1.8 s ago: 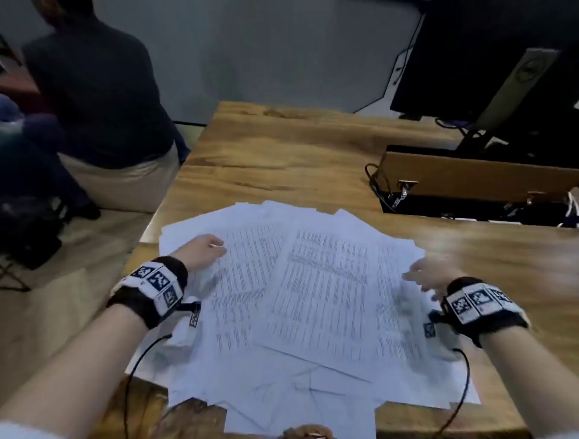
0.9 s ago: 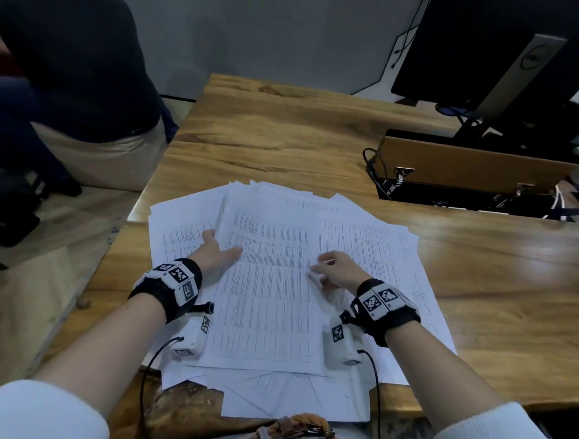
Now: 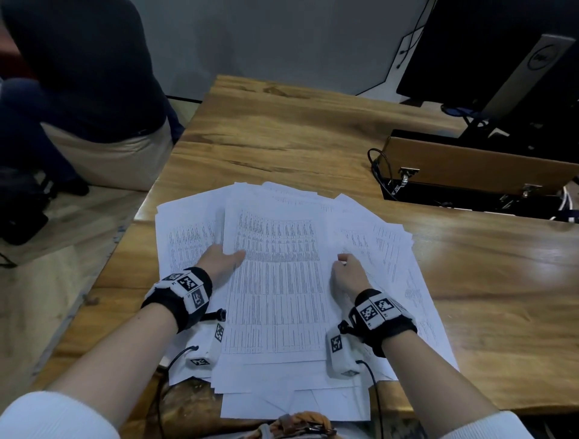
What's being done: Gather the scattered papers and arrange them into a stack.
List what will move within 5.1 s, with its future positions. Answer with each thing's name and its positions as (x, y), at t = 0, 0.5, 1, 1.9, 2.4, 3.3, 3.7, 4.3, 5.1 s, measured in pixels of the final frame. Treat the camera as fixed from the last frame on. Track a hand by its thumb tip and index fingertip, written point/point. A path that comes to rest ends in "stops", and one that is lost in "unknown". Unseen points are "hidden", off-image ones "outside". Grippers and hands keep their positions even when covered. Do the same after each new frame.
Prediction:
stack of white printed papers: (279, 290) (278, 286) (275, 284) (285, 289) (284, 281) (279, 281) (270, 265) (280, 284) (282, 292)
left hand: (244, 249)/(232, 248) (230, 249)/(220, 244) (219, 252)/(215, 262) (248, 259)/(242, 250) (240, 255)/(245, 254) (239, 260)/(239, 258) (223, 252)/(201, 261) (247, 256)/(236, 260) (244, 268)/(243, 268)
right hand: (338, 264)/(339, 258) (360, 273)/(375, 270) (377, 268)/(385, 266) (340, 263)/(339, 256) (355, 262)/(351, 265) (363, 265)/(355, 272) (362, 256)/(358, 267) (339, 282)/(331, 293) (342, 275)/(343, 278)

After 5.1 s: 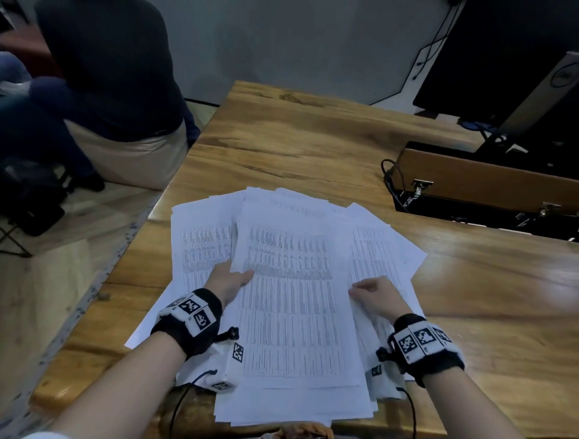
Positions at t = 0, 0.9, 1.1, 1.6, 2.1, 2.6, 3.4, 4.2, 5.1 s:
stack of white printed papers: (289, 299) (288, 289) (290, 283) (285, 296) (285, 297) (291, 294) (269, 283) (288, 291) (275, 287)
left hand: (253, 273)/(252, 273) (258, 272)/(253, 254) (265, 269)/(267, 253) (211, 267)/(189, 259) (243, 253)/(240, 254) (251, 238)/(239, 251) (208, 256)/(206, 253) (258, 261)/(249, 265) (224, 263)/(207, 253)
right hand: (351, 286)/(351, 288) (362, 274)/(362, 282) (340, 258)/(345, 275) (340, 285)/(347, 289) (328, 284)/(333, 277) (329, 273)/(338, 267) (368, 278)/(395, 298) (355, 278)/(362, 283) (357, 285)/(365, 279)

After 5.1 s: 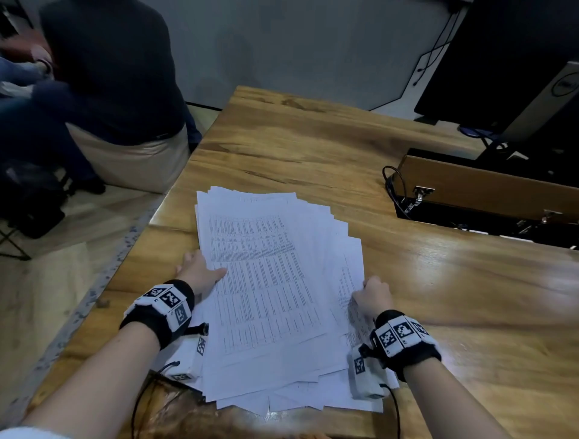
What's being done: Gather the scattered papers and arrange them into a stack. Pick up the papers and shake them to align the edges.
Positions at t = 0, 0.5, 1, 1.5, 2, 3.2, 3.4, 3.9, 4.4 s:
stack of white printed papers: (276, 294) (292, 299) (289, 295) (294, 294) (294, 304) (292, 286) (317, 194) (345, 150) (355, 176)
left hand: (225, 270)/(208, 259) (258, 273)/(237, 255) (249, 269)/(238, 244) (228, 265)/(233, 263) (253, 260)/(237, 260) (263, 272)/(259, 250) (279, 206)/(275, 192) (295, 151)/(274, 137) (335, 143)/(307, 104)
right hand: (359, 293)/(366, 286) (366, 286)/(365, 285) (347, 282)/(341, 284) (359, 283)/(351, 286) (360, 272)/(351, 276) (329, 283)/(328, 270) (363, 225)/(368, 211) (389, 182)/(399, 167) (425, 154)/(413, 141)

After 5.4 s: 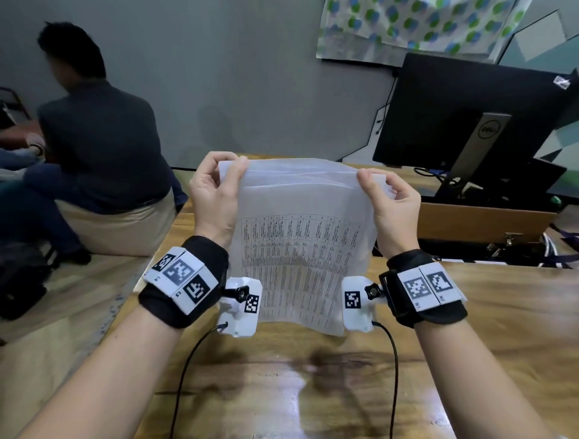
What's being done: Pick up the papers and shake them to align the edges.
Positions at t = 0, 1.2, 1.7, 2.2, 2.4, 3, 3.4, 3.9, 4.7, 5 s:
stack of white printed papers: (301, 243) (296, 249) (301, 246) (289, 241) (263, 213) (312, 255) (303, 254) (296, 268) (296, 280) (295, 280)
left hand: (249, 157)/(242, 167) (273, 227)/(249, 203) (275, 246)/(256, 225) (256, 238)/(250, 236) (240, 228)/(236, 228) (228, 275)/(226, 257) (245, 263)/(232, 251) (240, 256)/(232, 247) (217, 229)/(221, 234) (239, 264)/(231, 238)
right hand: (360, 172)/(360, 176) (327, 255)/(334, 233) (331, 254)/(341, 235) (328, 274)/(333, 267) (345, 279)/(344, 268) (360, 274)/(371, 267) (356, 270)/(365, 253) (359, 261)/(368, 254) (379, 241)/(386, 237) (377, 237)/(384, 237)

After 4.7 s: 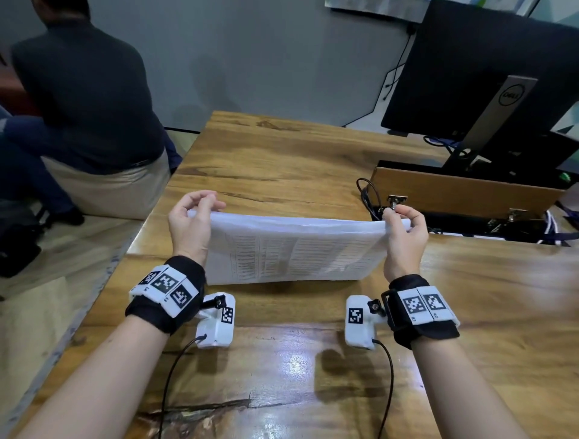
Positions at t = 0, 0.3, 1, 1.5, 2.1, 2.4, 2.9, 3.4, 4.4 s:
stack of white printed papers: (297, 247) (296, 247) (296, 214) (295, 239) (294, 239) (293, 238) (296, 254) (292, 250) (306, 218)
left hand: (213, 189)/(218, 196) (238, 227)/(229, 200) (236, 202)/(225, 200) (232, 198)/(234, 202) (226, 199)/(225, 197) (242, 241)/(234, 223) (238, 256)/(229, 235) (233, 256)/(223, 237) (218, 243)/(214, 239)
right hand: (386, 210)/(395, 206) (384, 205)/(391, 206) (358, 218)/(367, 206) (376, 209)/(375, 228) (374, 205)/(378, 211) (349, 242)/(360, 224) (353, 259)/(362, 241) (348, 264)/(358, 245) (356, 247)/(363, 237)

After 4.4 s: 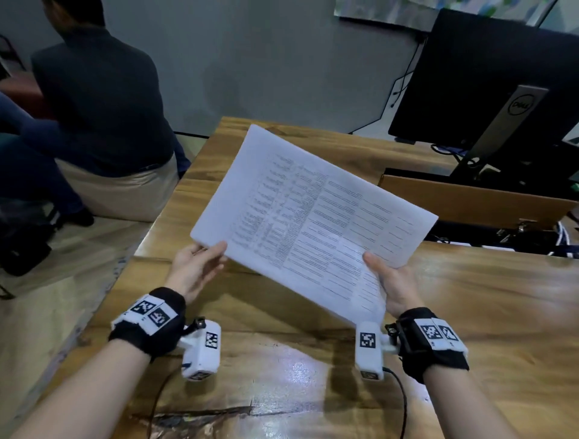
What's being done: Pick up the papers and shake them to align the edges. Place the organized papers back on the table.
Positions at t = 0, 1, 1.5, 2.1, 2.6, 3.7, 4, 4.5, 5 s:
stack of white printed papers: (312, 224) (304, 203) (312, 223) (315, 228) (308, 229) (306, 230) (299, 225) (303, 258) (308, 262)
left hand: (224, 248)/(220, 244) (272, 217)/(262, 200) (286, 210)/(262, 195) (282, 182)/(287, 154) (284, 164)/(293, 159) (281, 253)/(256, 237) (273, 263)/(264, 252) (277, 269)/(272, 263) (273, 298)/(274, 287)
right hand: (361, 255)/(369, 245) (345, 218)/(341, 206) (352, 227)/(356, 212) (365, 182)/(371, 172) (393, 145)/(376, 163) (323, 269)/(329, 254) (323, 270)/(324, 255) (332, 280)/(332, 279) (333, 277)/(335, 280)

